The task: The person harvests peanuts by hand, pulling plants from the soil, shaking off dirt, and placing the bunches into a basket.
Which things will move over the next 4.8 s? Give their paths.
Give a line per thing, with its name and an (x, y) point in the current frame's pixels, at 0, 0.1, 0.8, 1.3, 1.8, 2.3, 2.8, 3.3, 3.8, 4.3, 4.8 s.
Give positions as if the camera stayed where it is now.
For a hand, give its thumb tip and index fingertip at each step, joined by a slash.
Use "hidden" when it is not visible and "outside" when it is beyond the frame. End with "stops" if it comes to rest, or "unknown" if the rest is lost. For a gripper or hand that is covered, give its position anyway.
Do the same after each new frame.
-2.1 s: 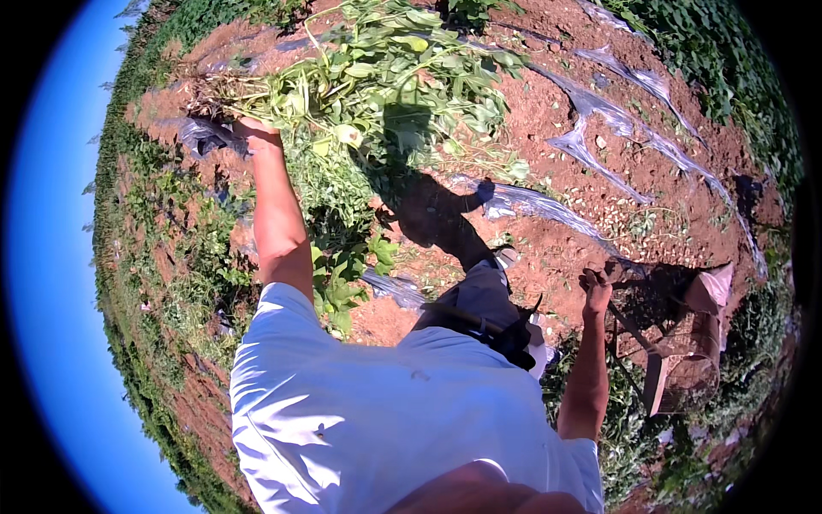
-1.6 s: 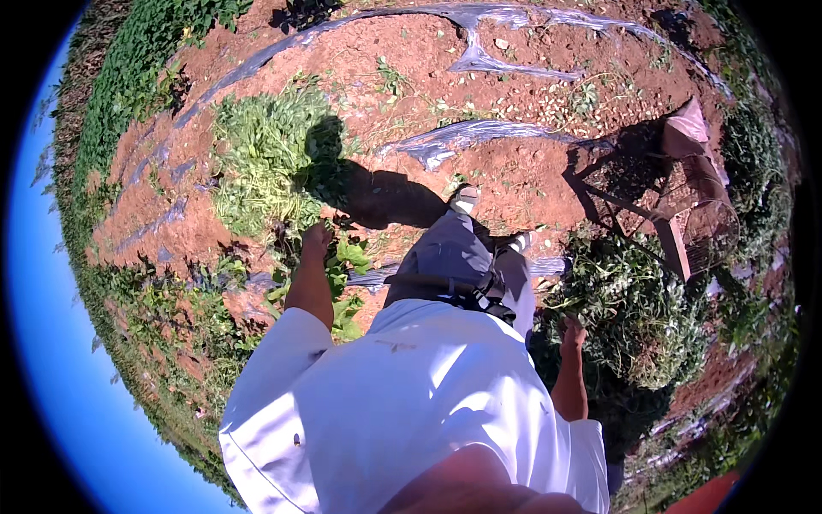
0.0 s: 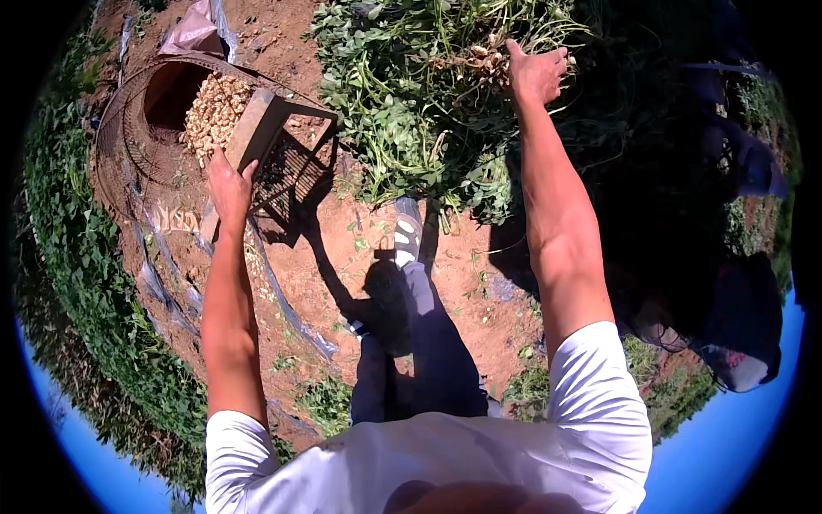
bunch of peanut plants with pods: (507, 39) (504, 35) (581, 106) (622, 207) (591, 254) (470, 187) (333, 177) (309, 190) (345, 181) (286, 172) (292, 179)
single peanut plant with pods: hidden hidden hidden hidden hidden hidden (474, 205) (461, 202) (524, 225) (584, 227) (622, 218)
left hand: (251, 159)/(215, 142) (252, 162)/(216, 145) (253, 168)/(221, 151) (495, 248)/(484, 233) (569, 275)/(568, 270) (444, 222)/(441, 221) (299, 216)/(315, 217) (260, 238)/(278, 239) (248, 235)/(275, 234) (239, 229)/(249, 221) (224, 258)/(227, 250)
right hand: (507, 48)/(564, 59) (500, 39)/(563, 49) (628, 155)/(635, 145) (660, 261)/(662, 248) (557, 314)/(556, 303) (450, 271)/(446, 259) (448, 246)/(452, 225) (474, 219)/(483, 200) (588, 224)/(597, 210) (635, 244)/(647, 233) (672, 219)/(668, 224)

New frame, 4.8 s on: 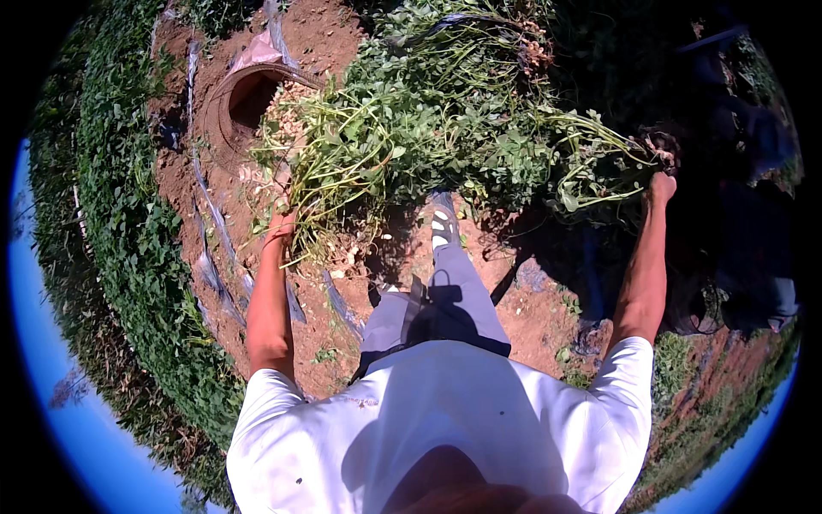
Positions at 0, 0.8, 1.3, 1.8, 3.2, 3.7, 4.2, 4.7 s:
bunch of peanut plants with pods: (340, 161) (295, 256) (243, 291) (257, 253) (179, 317) (217, 345) (247, 299) (249, 317)
left hand: (285, 215)/(287, 212) (266, 307)/(261, 289) (247, 349)/(240, 343) (254, 392)/(248, 374) (265, 365)/(268, 347) (279, 367)/(279, 354) (225, 347)/(205, 312) (273, 357)/(225, 333)
right hand: (652, 155)/(652, 162) (322, 216)/(315, 218) (257, 284)/(253, 264) (256, 264)/(243, 242) (254, 307)/(262, 279) (226, 330)/(228, 324) (281, 316)/(277, 308) (265, 330)/(262, 317)

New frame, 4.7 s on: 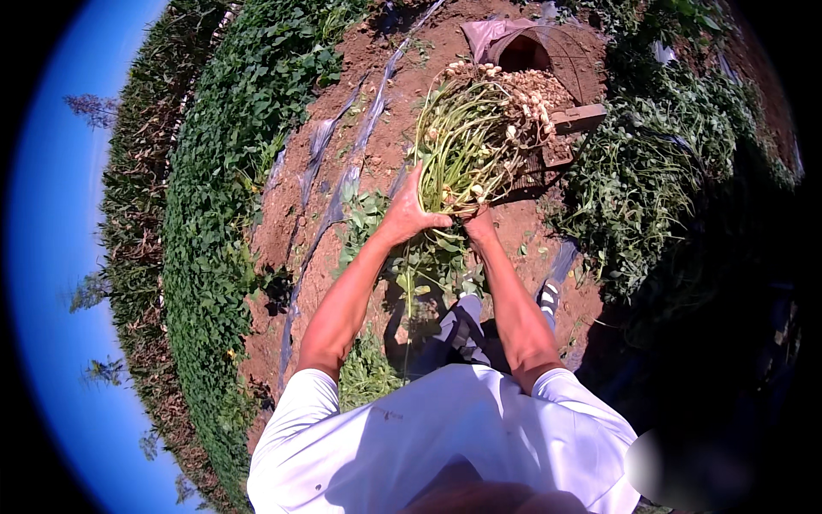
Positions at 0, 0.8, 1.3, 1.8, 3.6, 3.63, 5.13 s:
bunch of peanut plants with pods: (456, 173) (403, 187) (436, 185) (432, 178) (606, 144) (607, 142) (674, 83)
left hand: (452, 220)/(418, 161) (408, 244)/(397, 209) (431, 244)/(423, 192) (444, 233)/(445, 198) (396, 414)/(394, 418) (403, 409)/(400, 412) (434, 356)/(430, 356)
right hand: (446, 198)/(447, 188) (428, 198)/(421, 191) (440, 192)/(434, 183) (457, 192)/(448, 185) (611, 147)/(622, 135) (615, 143)/(627, 131) (695, 57)/(709, 51)

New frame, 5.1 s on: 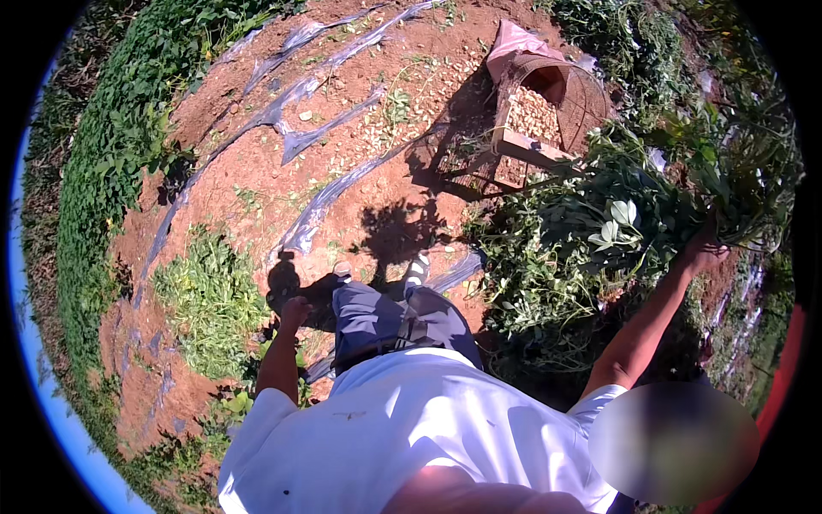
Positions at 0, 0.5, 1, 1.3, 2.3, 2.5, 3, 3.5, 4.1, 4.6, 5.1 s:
bunch of peanut plants with pods: (681, 206) (543, 211) (554, 192) (563, 167) (475, 176) (472, 160) (467, 97) (467, 173) (670, 269) (551, 215) (556, 206)
left hand: (307, 310)/(303, 308) (302, 331)/(298, 324) (355, 259)/(353, 248) (351, 284)/(352, 273) (243, 322)/(243, 312) (265, 300)/(265, 295) (288, 286)/(287, 280) (286, 285)/(283, 280) (304, 283)/(304, 278) (288, 333)/(286, 328) (364, 262)/(365, 248)
right hand: (714, 206)/(726, 210) (553, 222)/(558, 219) (557, 206)/(571, 204) (562, 186)/(575, 183) (442, 273)/(443, 274) (445, 274)/(445, 274) (476, 217)/(475, 212) (459, 286)/(461, 285) (642, 298)/(652, 296) (562, 224)/(569, 217) (554, 244)/(573, 238)

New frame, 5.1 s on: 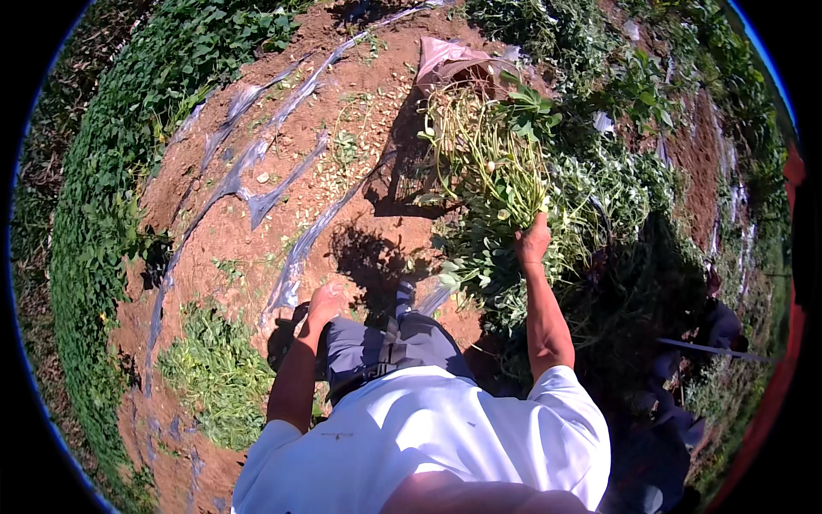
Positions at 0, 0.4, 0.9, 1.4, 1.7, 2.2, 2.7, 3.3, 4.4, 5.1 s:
bunch of peanut plants with pods: (507, 193) (424, 139) (457, 186) (415, 162) (405, 133) (352, 153) (334, 161) (271, 195) (289, 209) (290, 214)
left hand: (345, 297)/(343, 284) (344, 297)/(342, 286) (280, 368)/(278, 362) (310, 289)/(313, 283) (416, 187)/(389, 157) (371, 165)/(360, 164) (346, 196)/(325, 179) (283, 210)/(265, 204) (298, 246)/(274, 236) (298, 251)/(273, 237)
right hand: (517, 229)/(532, 217) (468, 172)/(479, 149) (438, 225)/(441, 218) (413, 193)/(425, 184) (379, 202)/(413, 184) (382, 219)/(384, 200) (360, 177)/(370, 164) (391, 202)/(394, 194) (357, 163)/(372, 153) (387, 171)/(385, 150)

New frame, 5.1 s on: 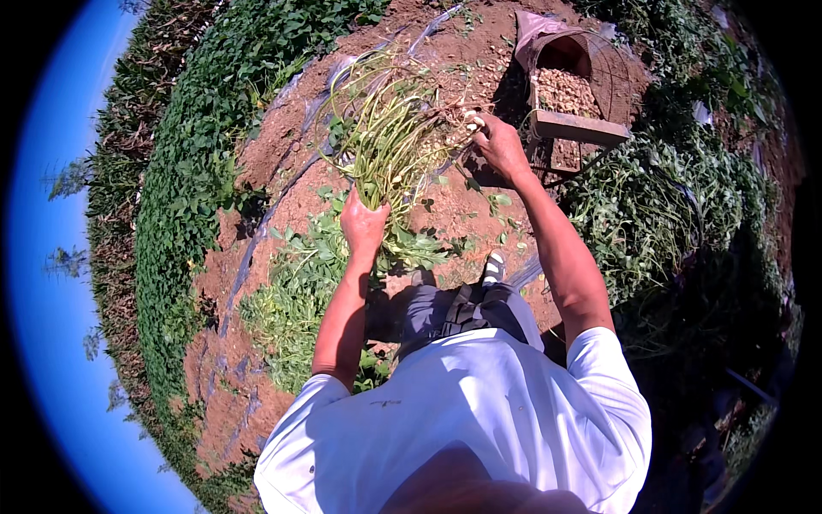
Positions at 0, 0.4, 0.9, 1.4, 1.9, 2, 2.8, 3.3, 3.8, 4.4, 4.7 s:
bunch of peanut plants with pods: (381, 167) (366, 173) (372, 179) (396, 173) (332, 196) (333, 196) (344, 198) (350, 198) (352, 202) (361, 192) (352, 194)
left hand: (386, 202)/(363, 187) (371, 203)/(350, 195) (376, 210)/(352, 205) (384, 208)/(366, 199) (332, 221)/(319, 214) (332, 221)/(319, 213) (337, 219)/(326, 209) (354, 237)/(335, 225) (357, 243)/(334, 224) (365, 242)/(338, 214) (353, 238)/(330, 217)
right hand: (479, 134)/(477, 113) (464, 137)/(464, 132) (476, 114)/(476, 128) (547, 84)/(540, 87) (545, 75)/(554, 60) (497, 107)/(494, 97) (443, 147)/(438, 152) (420, 134)/(438, 125) (434, 161)/(443, 147) (433, 144)/(453, 142) (502, 91)/(498, 98)

